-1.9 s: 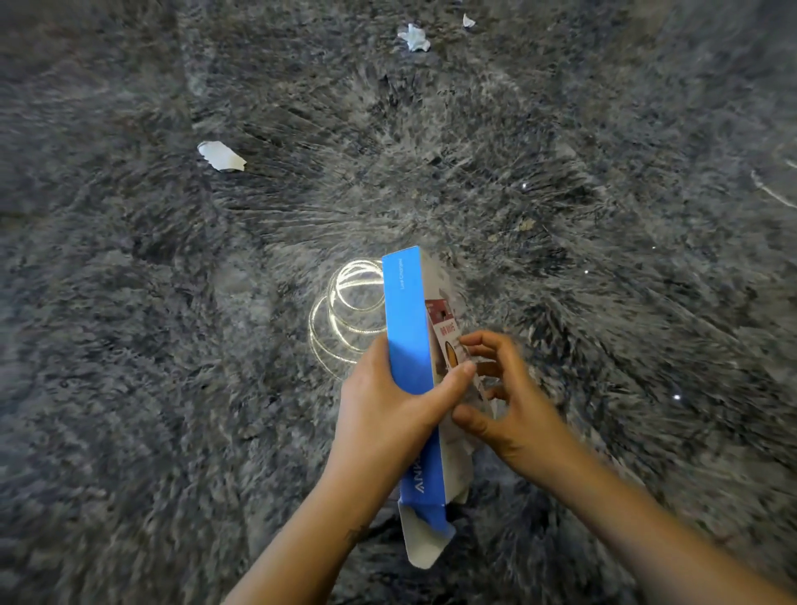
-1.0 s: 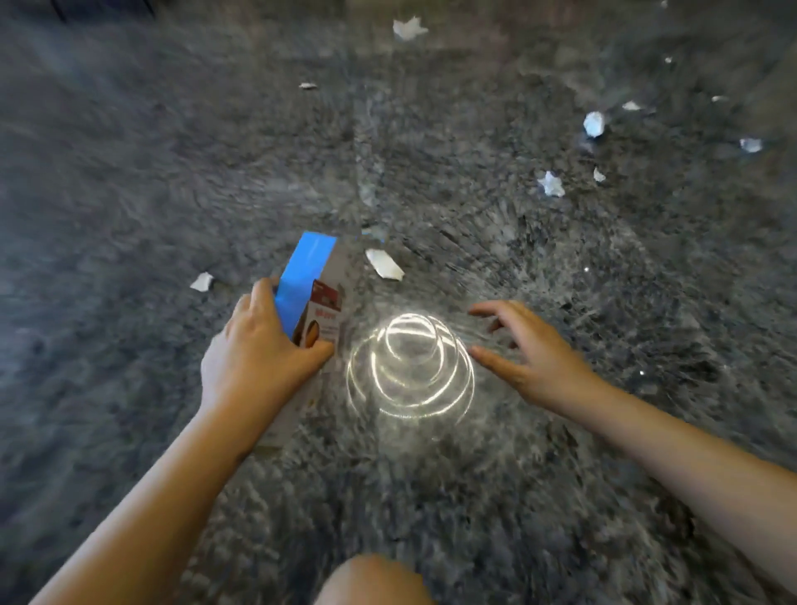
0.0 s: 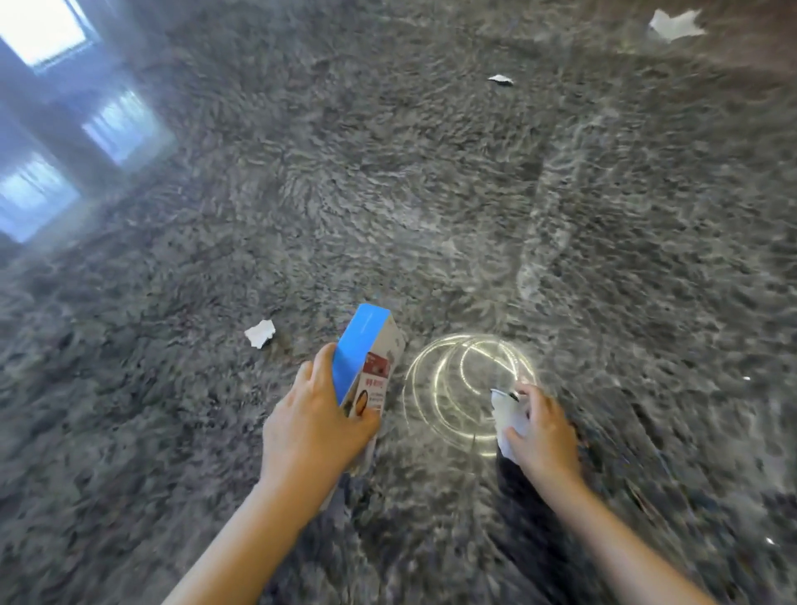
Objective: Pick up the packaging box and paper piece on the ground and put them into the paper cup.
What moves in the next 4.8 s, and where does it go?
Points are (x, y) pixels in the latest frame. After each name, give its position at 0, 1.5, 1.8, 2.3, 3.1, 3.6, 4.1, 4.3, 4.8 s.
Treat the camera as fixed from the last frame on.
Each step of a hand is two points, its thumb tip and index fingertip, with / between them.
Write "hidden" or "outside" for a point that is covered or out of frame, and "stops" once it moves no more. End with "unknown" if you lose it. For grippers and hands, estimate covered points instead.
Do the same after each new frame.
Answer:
blue and white packaging box with red wrapper: (364, 380) (173, 402) (182, 401) (197, 388) (414, 318) hidden outside outside outside
long white paper scrap: (508, 422) hidden hidden (246, 394) hidden hidden hidden hidden hidden
small squarish white paper scrap: (260, 333) (259, 334) (255, 337) (222, 389) (451, 330) hidden outside outside outside
left hand: (371, 387)/(330, 333) (185, 412)/(137, 376) (193, 414)/(144, 377) (211, 401)/(163, 364) (455, 335)/(361, 246) unknown
right hand: (512, 422)/(516, 388) (264, 337)/(268, 318) (264, 337)/(261, 325) (246, 392)/(240, 401) (554, 337)/(554, 305) unknown

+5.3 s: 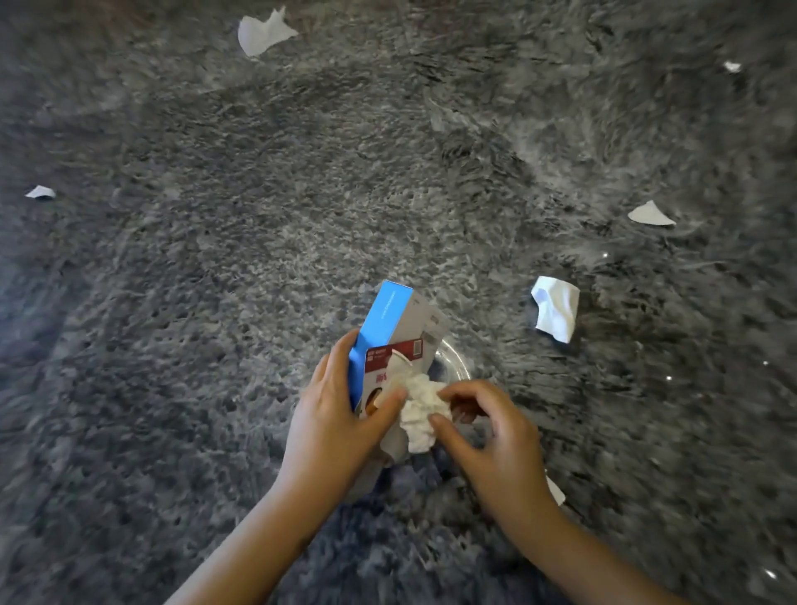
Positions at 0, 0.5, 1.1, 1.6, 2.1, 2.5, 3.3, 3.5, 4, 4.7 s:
blue and white packaging box with red wrapper: (389, 355) (454, 373) (471, 366) (459, 312) (457, 307) (423, 237) hidden hidden hidden hidden
crumpled white tissue wad: (422, 410) (450, 403) (466, 393) (457, 338) (457, 334) (428, 275) hidden hidden hidden hidden
curved white paper sliver: (555, 492) (555, 492) (549, 499) (555, 306) (536, 299) hidden hidden hidden hidden hidden
crushed white paper cup: (555, 308) (555, 308) (555, 308) (557, 305) (555, 300) (525, 260) hidden hidden hidden hidden
left hand: (406, 389)/(365, 323) (474, 409)/(433, 337) (489, 402)/(447, 329) (478, 340)/(434, 280) (479, 338)/(430, 275) (447, 270)/(391, 211) unknown
right hand: (428, 415)/(437, 395) (481, 431)/(477, 393) (541, 501)/(546, 487) (550, 321)/(574, 298) (540, 306)/(557, 284) (507, 266)/(524, 243) unknown

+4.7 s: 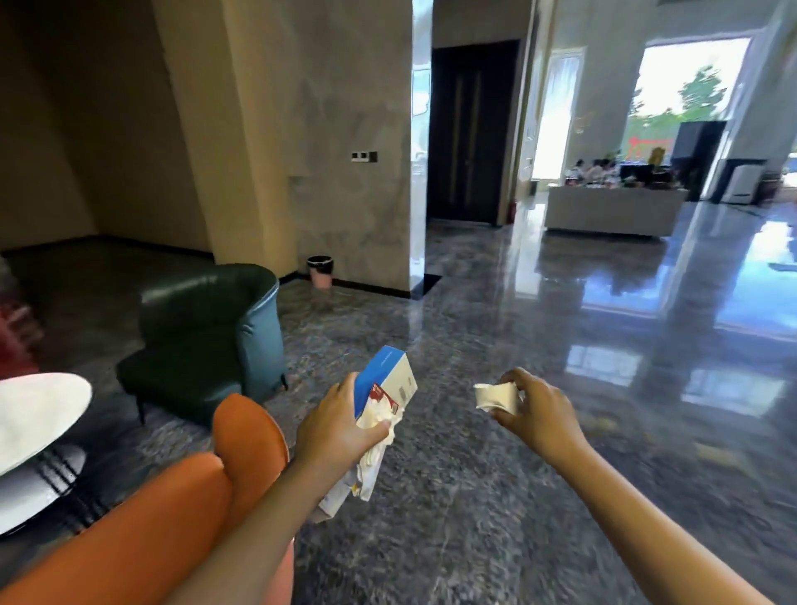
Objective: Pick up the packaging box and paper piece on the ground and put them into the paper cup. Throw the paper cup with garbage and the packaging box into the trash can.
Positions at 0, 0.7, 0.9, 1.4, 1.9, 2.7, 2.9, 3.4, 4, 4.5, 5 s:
blue and white packaging box with red wrapper: (380, 399) (424, 250) (420, 234) (372, 218) (359, 204) (319, 195) (317, 193) (312, 213) (312, 240) (315, 232) hidden
crumpled white tissue wad: (377, 418) (421, 265) (418, 248) (370, 229) (358, 213) (318, 202) (316, 200) (313, 217) (316, 242) hidden hidden
crushed white paper cup: (497, 398) (453, 263) (443, 244) (389, 221) (372, 209) (328, 201) (326, 200) (322, 218) (318, 243) (318, 232) hidden
left hand: (392, 413)/(363, 370) (425, 263)/(412, 248) (421, 247)/(408, 234) (373, 227)/(362, 219) (360, 212)/(352, 205) (320, 200)/(313, 196) (318, 199)/(312, 195) (314, 216)/(308, 215) (316, 241)/(312, 243) (319, 230)/(320, 231) (342, 200)/(346, 198)
right hand: (486, 409)/(501, 382) (451, 272)/(456, 260) (442, 252)/(444, 242) (388, 227)/(389, 222) (371, 214)/(372, 209) (328, 204)/(328, 202) (325, 204)/(326, 202) (321, 221)/(323, 220) (316, 245)/(321, 245) (321, 231)/(326, 231) (344, 201)/(348, 199)

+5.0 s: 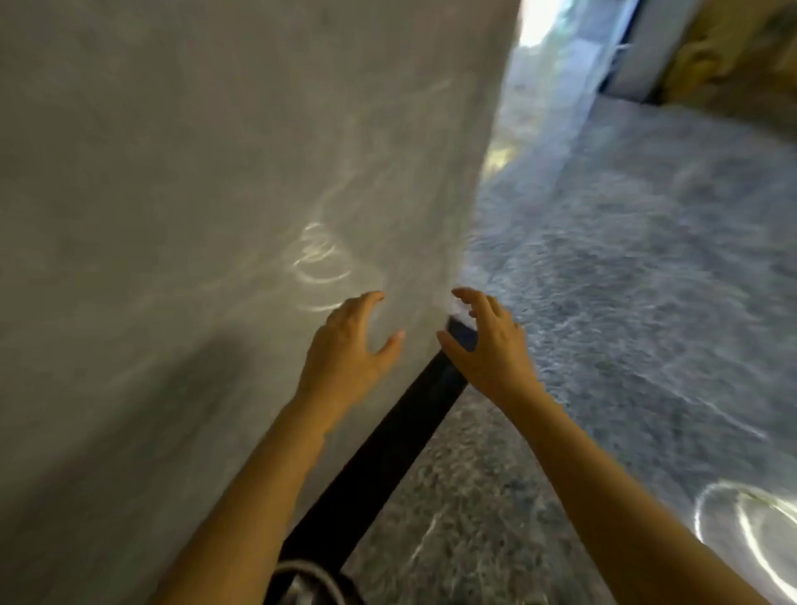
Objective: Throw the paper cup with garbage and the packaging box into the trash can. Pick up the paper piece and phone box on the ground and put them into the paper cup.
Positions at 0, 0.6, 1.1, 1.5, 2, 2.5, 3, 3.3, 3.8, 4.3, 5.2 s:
left hand: (398, 332)/(382, 293) outside outside outside outside outside outside outside outside outside outside
right hand: (436, 329)/(453, 287) outside outside outside outside outside outside outside outside outside outside

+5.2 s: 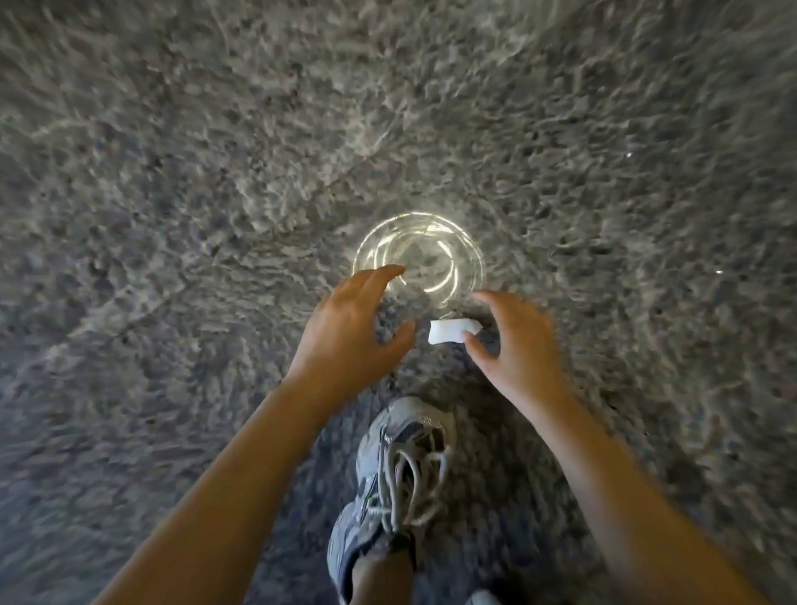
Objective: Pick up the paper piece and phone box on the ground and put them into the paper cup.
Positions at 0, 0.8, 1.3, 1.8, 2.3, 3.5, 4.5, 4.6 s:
small white paper strip: (453, 331) (540, 242) hidden hidden outside hidden hidden hidden
left hand: (412, 320)/(403, 262) (537, 249)/(519, 165) unknown
right hand: (461, 336)/(471, 297) (536, 242)/(545, 244) unknown

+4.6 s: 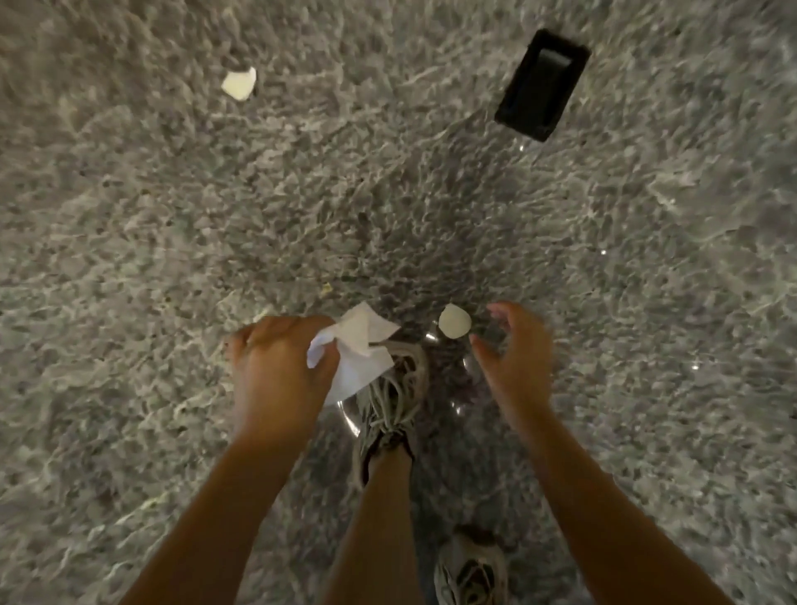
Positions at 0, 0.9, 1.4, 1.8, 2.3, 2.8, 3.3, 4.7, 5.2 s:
large white tissue sheet: (354, 349) (385, 256) outside outside (151, 44) (201, 110) outside hidden hidden
round white paper piece: (455, 321) (428, 224) hidden hidden hidden hidden hidden hidden hidden
small cream paper scrap: (239, 84) (239, 84) (239, 84) (239, 84) (239, 84) (242, 91) outside hidden hidden
black plastic phone box tray: (542, 85) (542, 85) (542, 85) (542, 85) (542, 85) (542, 85) (542, 85) outside hidden
left hand: (319, 335)/(325, 348) (343, 229)/(350, 221) unknown
right hand: (470, 336)/(489, 307) (410, 214)/(433, 213) outside outside (227, 7)/outside (245, 80)/(242, 79) outside unknown

